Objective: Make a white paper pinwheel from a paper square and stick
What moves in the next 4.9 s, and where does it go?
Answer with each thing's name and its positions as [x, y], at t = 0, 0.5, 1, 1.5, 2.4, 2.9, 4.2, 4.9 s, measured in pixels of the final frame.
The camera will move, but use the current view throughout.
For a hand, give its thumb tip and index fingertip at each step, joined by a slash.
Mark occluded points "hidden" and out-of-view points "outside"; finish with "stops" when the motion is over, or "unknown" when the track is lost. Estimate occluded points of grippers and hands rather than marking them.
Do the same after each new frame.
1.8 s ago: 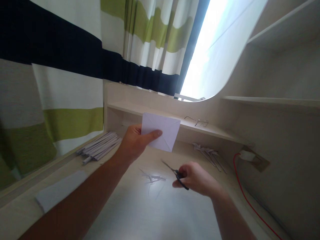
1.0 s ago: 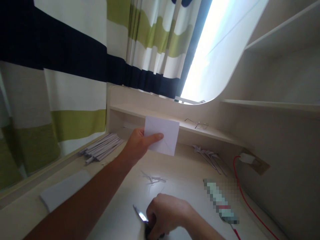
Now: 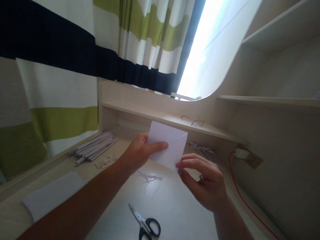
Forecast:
left hand: [170, 144]/[170, 143] [171, 145]/[171, 144] [171, 145]/[171, 144] [172, 146]/[171, 144] [173, 148]/[173, 149] [175, 150]/[176, 151] [175, 149]/[176, 148] [175, 148]/[174, 147]
right hand: [181, 171]/[177, 169] [183, 166]/[180, 164] [181, 169]/[178, 169] [184, 163]/[183, 160] [185, 162]/[187, 159] [185, 161]/[187, 158] [186, 160]/[189, 157] [184, 159]/[189, 156]

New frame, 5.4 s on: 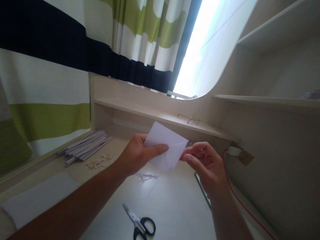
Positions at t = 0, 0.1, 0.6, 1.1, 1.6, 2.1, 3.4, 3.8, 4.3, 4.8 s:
white paper square: [166, 145] [166, 153] [165, 146] [160, 145] [160, 149] [161, 150] [166, 145] [166, 149] [169, 148] [164, 147]
left hand: [170, 148]/[168, 148] [172, 155]/[170, 154] [166, 142]/[163, 133] [166, 144]/[165, 140] [164, 150]/[165, 145] [165, 152]/[166, 149] [167, 148]/[166, 143] [167, 150]/[167, 147] [169, 149]/[167, 140] [168, 149]/[168, 146]
right hand: [183, 156]/[189, 153] [186, 154]/[191, 148] [181, 153]/[182, 152] [181, 162]/[176, 157] [176, 170]/[173, 167] [175, 167]/[173, 164] [176, 162]/[178, 160] [182, 161]/[184, 152] [182, 153]/[185, 151] [184, 166]/[181, 163]

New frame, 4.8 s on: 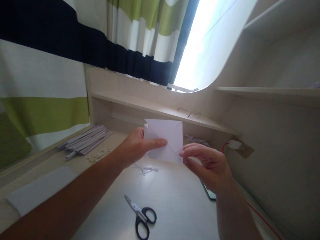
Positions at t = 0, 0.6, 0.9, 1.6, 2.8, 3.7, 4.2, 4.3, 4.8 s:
right hand: [185, 160]/[181, 156] [181, 159]/[179, 157] [180, 158]/[181, 155] [180, 155]/[181, 153] [181, 156]/[181, 155] [179, 155]/[185, 153] [184, 147]/[190, 145] [185, 145]/[190, 145] [188, 154]/[185, 150]

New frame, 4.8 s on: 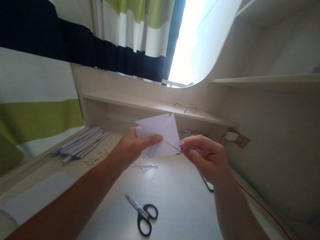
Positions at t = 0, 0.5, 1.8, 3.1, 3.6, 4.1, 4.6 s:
left hand: [164, 138]/[163, 135] [165, 143]/[164, 141] [164, 142]/[160, 144] [166, 142]/[163, 143] [166, 143]/[162, 144] [166, 142]/[162, 143] [166, 142]/[160, 140]
right hand: [184, 149]/[180, 146] [180, 157]/[177, 154] [178, 152]/[178, 150] [177, 150]/[179, 146] stops

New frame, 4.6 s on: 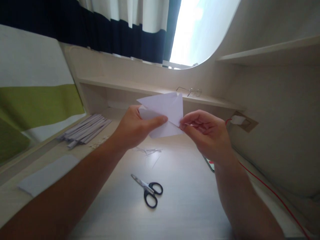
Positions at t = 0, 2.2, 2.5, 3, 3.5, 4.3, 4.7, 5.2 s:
white paper square: [163, 115] hidden [134, 147] [137, 153] [137, 155] stops
black-handled scissors: [147, 189] [169, 183] [174, 180] [167, 172] [168, 182] stops
right hand: [181, 127]/[181, 124] [178, 191]/[185, 195] [179, 192]/[179, 194] [160, 184]/[164, 183] [160, 194]/[174, 197] [159, 193]/[173, 196] [160, 194]/[175, 195] [159, 194]/[175, 194]

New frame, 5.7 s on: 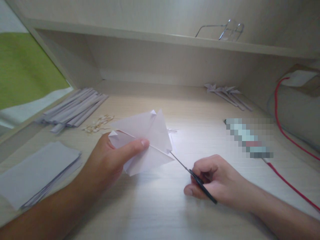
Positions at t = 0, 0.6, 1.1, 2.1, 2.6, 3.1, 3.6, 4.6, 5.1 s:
white paper square: [145, 143] [145, 143] [147, 142] [150, 141] [153, 147] [133, 129] [131, 127] [130, 127] [152, 153]
black-handled scissors: [193, 175] [193, 175] [200, 156] [193, 140] [192, 151] [181, 160] [179, 165] [179, 165] [202, 136]
right hand: [183, 192]/[206, 192] [183, 192]/[208, 191] [187, 169]/[199, 172] [175, 155]/[178, 161] [174, 165]/[179, 168] [170, 178]/[180, 180] [169, 179]/[190, 184] [167, 181]/[190, 183] [182, 151]/[185, 153]

